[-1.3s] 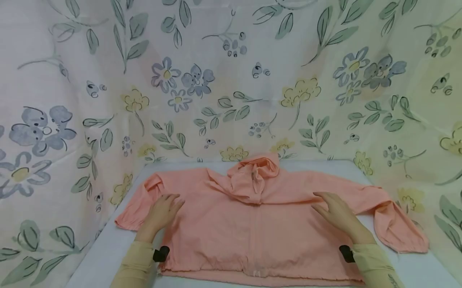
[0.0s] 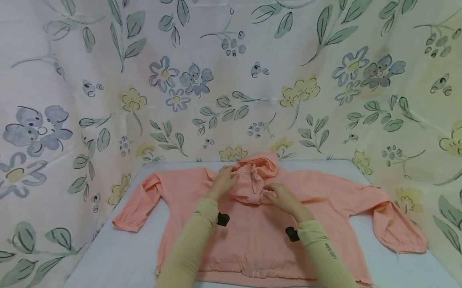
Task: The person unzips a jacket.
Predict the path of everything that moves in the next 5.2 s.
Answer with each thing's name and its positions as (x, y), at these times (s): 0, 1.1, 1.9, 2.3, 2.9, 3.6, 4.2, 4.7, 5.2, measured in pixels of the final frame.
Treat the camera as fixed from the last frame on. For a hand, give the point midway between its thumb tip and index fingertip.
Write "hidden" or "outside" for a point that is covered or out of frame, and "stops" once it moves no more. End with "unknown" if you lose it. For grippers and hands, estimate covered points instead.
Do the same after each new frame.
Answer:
left hand: (238, 172) (246, 175) (251, 172) (251, 175) (250, 171) (246, 166) (242, 163) (240, 160) (237, 158)
right hand: (263, 192) (257, 188) (253, 183) (252, 184) (252, 183) (250, 189) (250, 191) (250, 194) (250, 196)

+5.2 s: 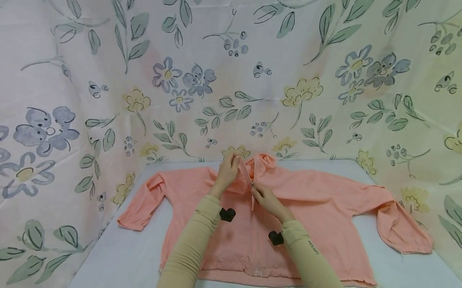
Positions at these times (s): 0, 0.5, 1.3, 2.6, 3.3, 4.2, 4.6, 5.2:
left hand: (239, 158) (237, 157) (236, 157) (235, 156) (230, 154) (227, 153) (223, 152) (218, 150)

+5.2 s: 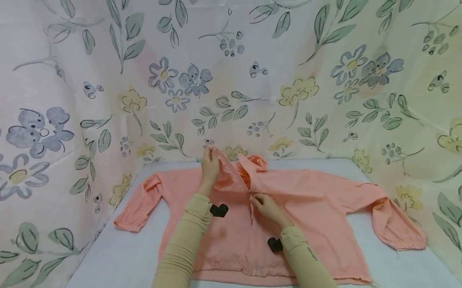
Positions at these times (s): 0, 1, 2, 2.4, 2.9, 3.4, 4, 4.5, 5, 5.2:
left hand: (215, 150) (209, 147) (234, 164) (250, 187) (248, 184) (247, 181) (246, 179) stops

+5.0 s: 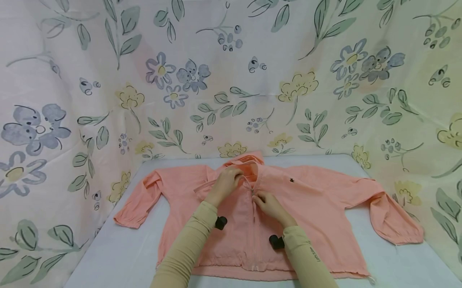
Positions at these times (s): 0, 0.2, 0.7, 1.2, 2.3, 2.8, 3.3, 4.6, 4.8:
left hand: (243, 175) (243, 175) (243, 175) (242, 174) (242, 173) (241, 172) (240, 171) (238, 168) (237, 168)
right hand: (254, 202) (254, 203) (255, 204) (254, 206) (257, 213) (257, 216) (259, 220) (261, 226) (261, 226)

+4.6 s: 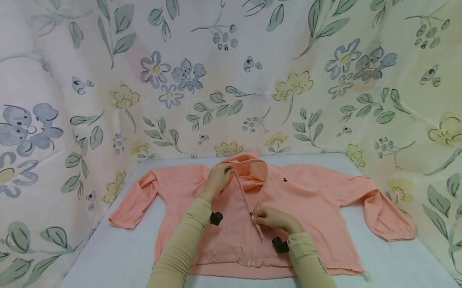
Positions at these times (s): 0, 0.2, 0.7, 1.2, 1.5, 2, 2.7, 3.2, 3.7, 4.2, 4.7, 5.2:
left hand: (234, 168) (233, 168) (231, 169) (228, 170) (228, 170) (228, 170) (227, 168) (226, 167) (225, 167) stops
right hand: (257, 225) (257, 225) (258, 226) (258, 231) (258, 234) (258, 236) (258, 237) (258, 241) (258, 248) (259, 252) (260, 255) (259, 260)

